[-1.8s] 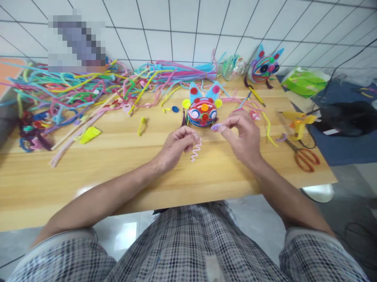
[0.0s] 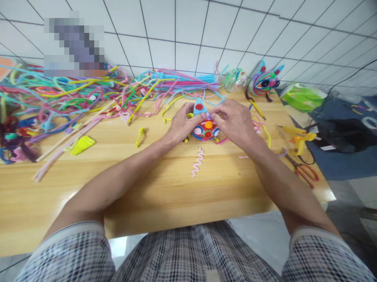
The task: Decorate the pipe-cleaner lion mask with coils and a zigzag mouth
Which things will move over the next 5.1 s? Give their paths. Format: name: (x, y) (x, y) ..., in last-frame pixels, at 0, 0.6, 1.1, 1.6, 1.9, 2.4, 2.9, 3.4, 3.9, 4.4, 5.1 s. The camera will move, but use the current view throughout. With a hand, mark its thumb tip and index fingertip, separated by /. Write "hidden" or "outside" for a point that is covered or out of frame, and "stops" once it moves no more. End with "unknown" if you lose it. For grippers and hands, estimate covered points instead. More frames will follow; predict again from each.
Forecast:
left hand: (206, 115)/(201, 110) (204, 107)/(196, 103) (219, 165)/(206, 167) (201, 106)/(185, 98) (210, 112)/(197, 98) unknown
right hand: (214, 115)/(209, 116) (222, 111)/(219, 111) (211, 161)/(210, 160) (226, 128)/(223, 127) (221, 135)/(217, 132) (220, 135)/(217, 132) (222, 135)/(219, 131) (245, 127)/(242, 132) (223, 184)/(226, 177) (226, 198)/(228, 193) (228, 177)/(223, 172)

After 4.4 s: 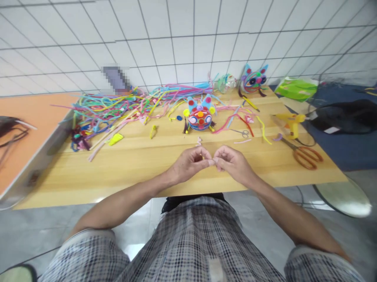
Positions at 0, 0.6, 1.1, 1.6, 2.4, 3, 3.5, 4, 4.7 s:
pale pink zigzag pipe cleaner: (200, 142) (200, 142) (200, 142) (200, 142) (200, 142) (200, 142) (200, 142) (196, 147) (202, 152)
left hand: (219, 162)/(207, 163) (196, 145)/(192, 150) (208, 148)/(208, 150) (183, 136)/(177, 131) (197, 123)/(193, 116) unknown
right hand: (209, 158)/(216, 160) (212, 145)/(213, 148) (207, 146)/(210, 151) (237, 144)/(237, 143) (211, 125)/(214, 118) unknown

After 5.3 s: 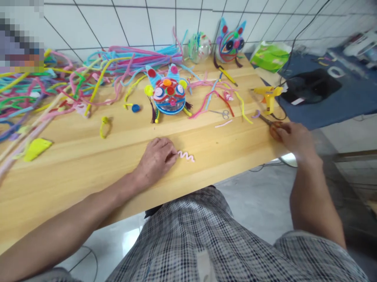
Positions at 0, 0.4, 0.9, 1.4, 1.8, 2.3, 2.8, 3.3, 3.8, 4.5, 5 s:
pale pink zigzag pipe cleaner: (185, 156) (179, 145) (174, 142) (177, 146) (177, 145) (178, 146) (176, 144) (176, 144) (176, 144) (177, 143) (175, 146)
yellow hot glue gun: (269, 93) (269, 93) (276, 86) (201, 122) (194, 125) (191, 127) (200, 121) (204, 122) (202, 122) (204, 121) (211, 115)
left hand: (178, 151)/(176, 155) (176, 149)/(174, 148) (170, 142)/(169, 144) (168, 145)/(173, 147) (169, 145)/(172, 148) (169, 145)/(172, 148) (167, 144)/(171, 148) (168, 144)/(171, 148) (168, 145)/(171, 148) (168, 145)/(170, 148) (168, 146)/(170, 137)
right hand: (281, 129)/(281, 127) (282, 127)/(283, 124) (270, 100)/(274, 101) (205, 136)/(215, 134) (200, 136)/(211, 136) (199, 137)/(209, 137) (204, 132)/(214, 132) (210, 132)/(221, 133) (208, 130)/(218, 132) (209, 129)/(224, 131) (212, 129)/(214, 127)

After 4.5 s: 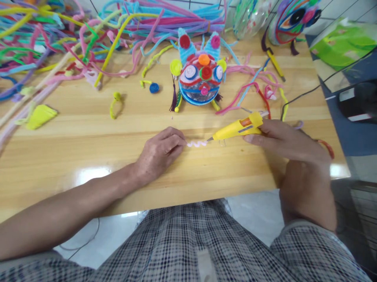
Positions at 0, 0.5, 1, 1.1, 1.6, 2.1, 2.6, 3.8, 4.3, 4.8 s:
yellow hot glue gun: (242, 126) (254, 121) (219, 131) (212, 133) (194, 132) (194, 130) (196, 130) (202, 135) (358, 90) (339, 108)
left hand: (182, 143)/(185, 148) (182, 142)/(186, 132) (179, 170)/(177, 147) (185, 175)/(180, 147) (190, 176)/(181, 147) (189, 176)/(181, 147) (189, 177)/(180, 146) (189, 176)/(181, 146) (183, 170)/(180, 148) (182, 169)/(181, 146)
right hand: (242, 136)/(254, 140) (245, 137)/(243, 132) unknown

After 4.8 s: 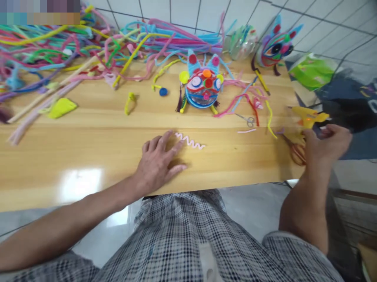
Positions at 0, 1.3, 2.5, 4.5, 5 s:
pale pink zigzag pipe cleaner: (190, 142) (188, 139) (200, 104) (199, 101) (204, 102)
left hand: (182, 163)/(182, 142) (163, 141)/(164, 136) (186, 96)/(180, 93) (194, 99)/(184, 96) (195, 97)/(183, 96)
right hand: (292, 121)/(307, 129) (193, 144)/(194, 143) (213, 106)/(211, 111) (207, 96)/(209, 95) (223, 93)/(223, 96)

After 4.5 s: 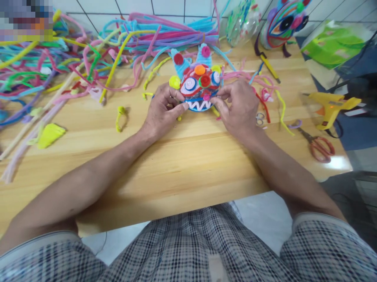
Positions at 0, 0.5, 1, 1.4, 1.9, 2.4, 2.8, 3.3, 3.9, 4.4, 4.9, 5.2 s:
right hand: (208, 98)/(209, 96) (226, 93)/(226, 95) (221, 112)/(226, 112) (220, 102)/(220, 104) (215, 99)/(214, 103) (210, 102)/(211, 102) (211, 101)/(211, 100) (210, 101)/(210, 98) (211, 100)/(210, 96) (211, 104)/(212, 91) (213, 111)/(214, 90) (215, 107)/(218, 90)

